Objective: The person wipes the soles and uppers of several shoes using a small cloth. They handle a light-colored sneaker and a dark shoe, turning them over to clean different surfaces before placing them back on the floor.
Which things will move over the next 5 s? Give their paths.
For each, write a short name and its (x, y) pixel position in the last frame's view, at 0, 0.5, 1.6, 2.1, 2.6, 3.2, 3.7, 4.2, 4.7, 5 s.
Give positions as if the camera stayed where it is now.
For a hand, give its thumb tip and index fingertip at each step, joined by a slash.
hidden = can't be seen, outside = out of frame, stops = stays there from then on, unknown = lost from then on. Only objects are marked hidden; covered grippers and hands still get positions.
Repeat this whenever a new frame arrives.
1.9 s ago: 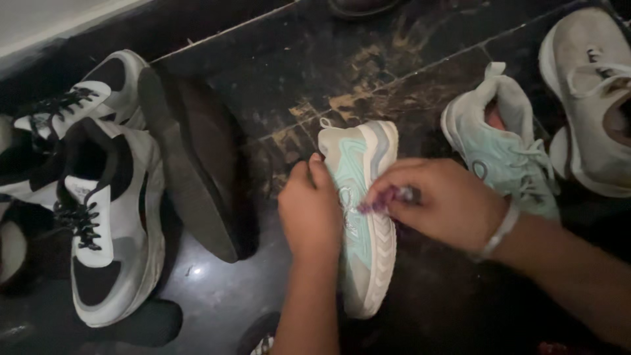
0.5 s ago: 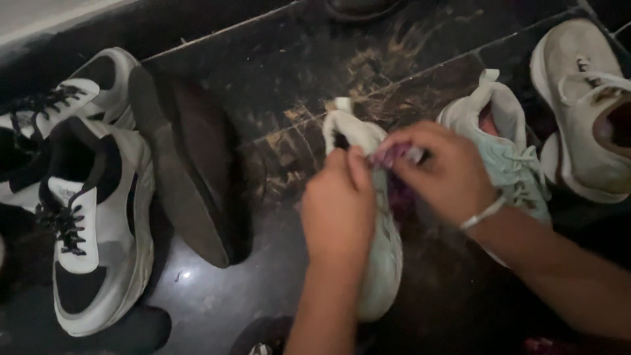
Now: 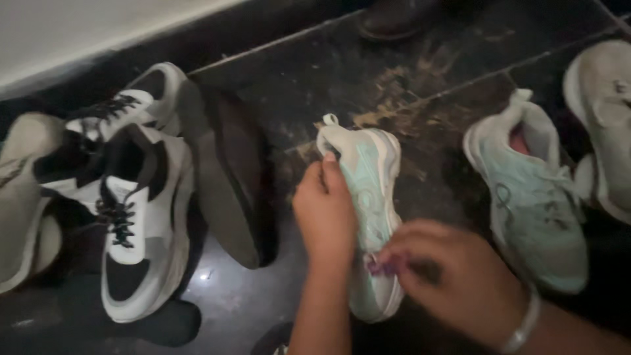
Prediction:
mint green sneaker: (367, 217) (379, 221) (374, 207) (394, 221) (390, 213) (350, 193) (347, 194) (365, 173) (382, 193) (384, 184)
small purple cloth: (389, 264) (400, 161) (414, 162) (402, 159) (399, 155) (395, 186) (386, 170) (402, 159) (431, 176) (395, 160)
left hand: (327, 155)/(337, 171) (366, 154)/(367, 169) (407, 252)/(370, 173) (410, 217)/(377, 171) (402, 204)/(374, 174) (377, 217)/(378, 132) (373, 179)/(378, 158) (411, 180)/(400, 140) (420, 187)/(421, 161) (387, 181)/(388, 166)
right hand: (397, 265)/(381, 257) (410, 160)/(403, 142) (420, 152)/(419, 137) (428, 159)/(418, 138) (425, 154)/(412, 134) (402, 196)/(390, 176) (399, 211)/(386, 143) (419, 177)/(436, 183) (432, 228)/(437, 154) (418, 231)/(419, 154)

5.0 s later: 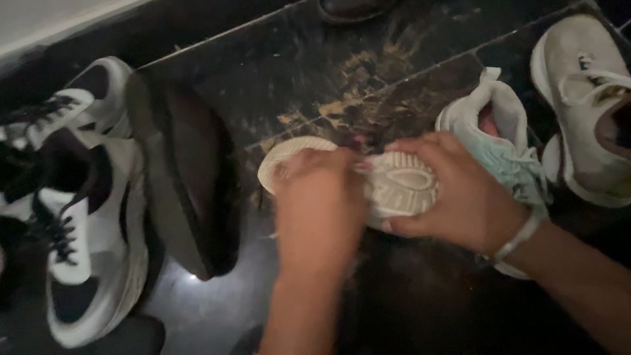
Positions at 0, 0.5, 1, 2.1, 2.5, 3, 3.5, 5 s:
mint green sneaker: (355, 180) (343, 177) (342, 184) (339, 194) (328, 181) (331, 183) (334, 180) (324, 179)
small purple cloth: (362, 156) (339, 161) (331, 157) (272, 158) (378, 156) (276, 155) (321, 166) (365, 154)
left hand: (355, 177)/(356, 162) (350, 177)/(348, 165) (329, 162)/(321, 149) (260, 172)/(255, 159) (366, 174)/(357, 174) (266, 173)/(260, 166) (298, 180)/(299, 167) (358, 184)/(357, 173)
right hand: (390, 228)/(390, 148) (394, 224)/(382, 145) (394, 227)/(375, 149) (394, 233)/(372, 151) (389, 221)/(382, 157) (383, 222)/(365, 146) (383, 222)/(368, 144) (384, 219)/(371, 140)

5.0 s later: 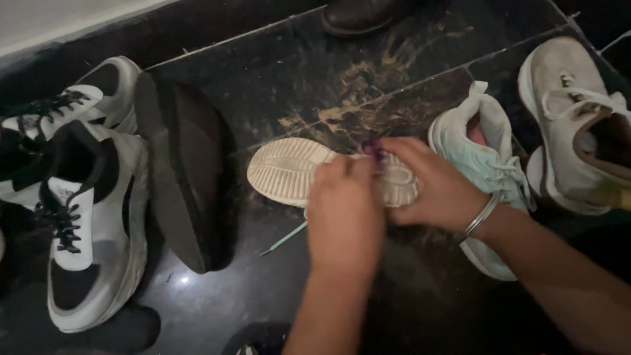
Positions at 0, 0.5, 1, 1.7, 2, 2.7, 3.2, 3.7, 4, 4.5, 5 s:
mint green sneaker: (331, 176) (335, 178) (334, 191) (321, 182) (337, 178) (342, 167) (345, 160) (343, 169) (330, 167) (340, 176) (340, 175)
small purple cloth: (373, 153) (292, 145) (336, 165) (362, 151) (298, 160) (353, 166) (342, 157) (307, 143) (397, 174) (306, 143) (270, 125)
left hand: (364, 181)/(364, 171) (291, 166)/(284, 171) (317, 173)/(316, 157) (363, 174)/(356, 172) (286, 166)/(277, 160) (327, 170)/(325, 161) (336, 173)/(333, 147) (301, 159)/(300, 129) (393, 189)/(392, 169) (308, 161)/(305, 131) (306, 159)/(307, 139)
right hand: (387, 216)/(377, 141) (383, 221)/(372, 147) (384, 229)/(366, 152) (379, 225)/(373, 151) (378, 220)/(369, 145) (380, 203)/(375, 142) (374, 187)/(377, 139) (384, 179)/(385, 140) (383, 212)/(372, 138) (374, 213)/(371, 142) (380, 207)/(375, 140)

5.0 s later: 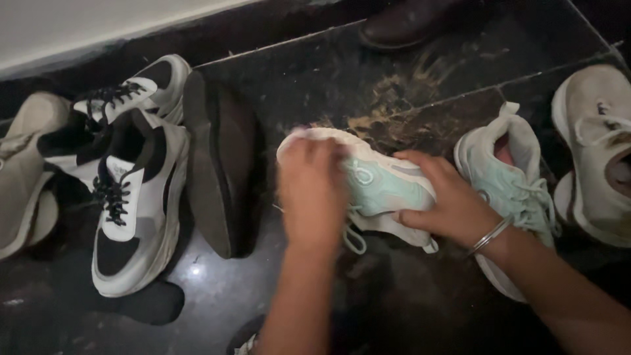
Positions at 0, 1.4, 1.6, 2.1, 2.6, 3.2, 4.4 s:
mint green sneaker: (365, 185) (368, 204) (368, 200) (415, 125) (433, 120) (440, 106) (440, 106)
small purple cloth: (306, 133) hidden hidden hidden hidden (310, 127) (302, 174)
dark brown leather shoe: (222, 166) (222, 166) (222, 166) (225, 153) (306, 172) (357, 179) (367, 145)
left hand: (335, 166)/(338, 148) (306, 163)/(311, 150) (321, 174)/(330, 156) (234, 165)/(179, 176) (317, 205)/(296, 166) (333, 167)/(327, 128) (357, 151)/(351, 137)
right hand: (401, 219)/(400, 155) (406, 223)/(391, 161) (407, 193)/(409, 155) (478, 134)/(482, 130) (443, 169)/(470, 119) (380, 223)/(399, 150) (398, 202)/(407, 142)

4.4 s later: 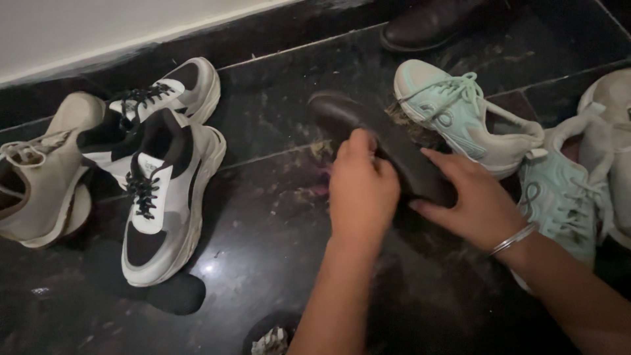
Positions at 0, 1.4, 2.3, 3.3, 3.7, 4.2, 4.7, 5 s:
small purple cloth: (321, 179) (348, 166) hidden (362, 213) (350, 164) (341, 157) (375, 169) (348, 176)
dark brown leather shoe: (386, 153) (405, 184) (402, 178) (408, 193) (401, 194) stops
left hand: (376, 158)/(370, 145) (340, 172)/(337, 163) (390, 174)/(385, 172) (349, 195)/(340, 178) (371, 191)/(354, 178) (330, 143)/(314, 144) (377, 177)/(368, 166) (325, 172)/(317, 163)
right hand: (416, 209)/(425, 150) (429, 224)/(433, 194) (420, 217)/(435, 196) (414, 204)/(429, 199) (410, 203)/(428, 200) (410, 201)/(426, 200) (408, 203)/(430, 202) (410, 202)/(431, 204)

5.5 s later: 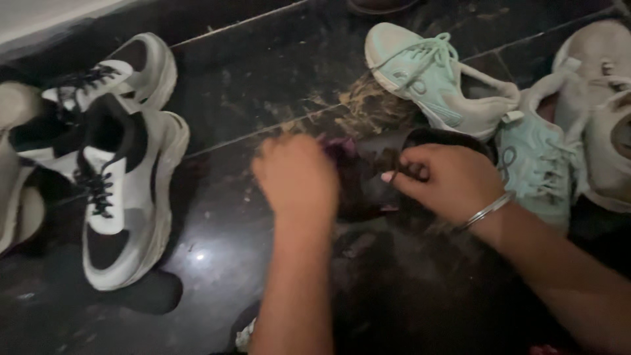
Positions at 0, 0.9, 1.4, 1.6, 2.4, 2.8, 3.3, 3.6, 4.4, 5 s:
small purple cloth: (337, 150) (312, 152) (357, 138) (300, 155) (304, 150) (329, 162) (329, 158) (290, 143) (324, 108) (417, 156)
dark brown leather shoe: (380, 176) (379, 177) (382, 175) (382, 177) (376, 176) (376, 186) (377, 186) (382, 173) (381, 164) (370, 144)
left hand: (320, 155)/(310, 153) (317, 156)/(292, 151) (354, 150)/(349, 138) (293, 156)/(280, 162) (294, 150)/(283, 145) (325, 160)/(312, 160) (324, 159)/(309, 154) (356, 138)/(350, 133) (322, 125)/(319, 119) (407, 167)/(401, 147)
right hand: (386, 181)/(408, 178) (387, 182)/(412, 180) (389, 182)/(407, 176) (392, 181)/(412, 177) (400, 201)/(401, 161) (414, 175)/(421, 150) (422, 232)/(422, 205) (421, 176)/(416, 178) (414, 149)/(414, 159) (421, 150)/(417, 153)

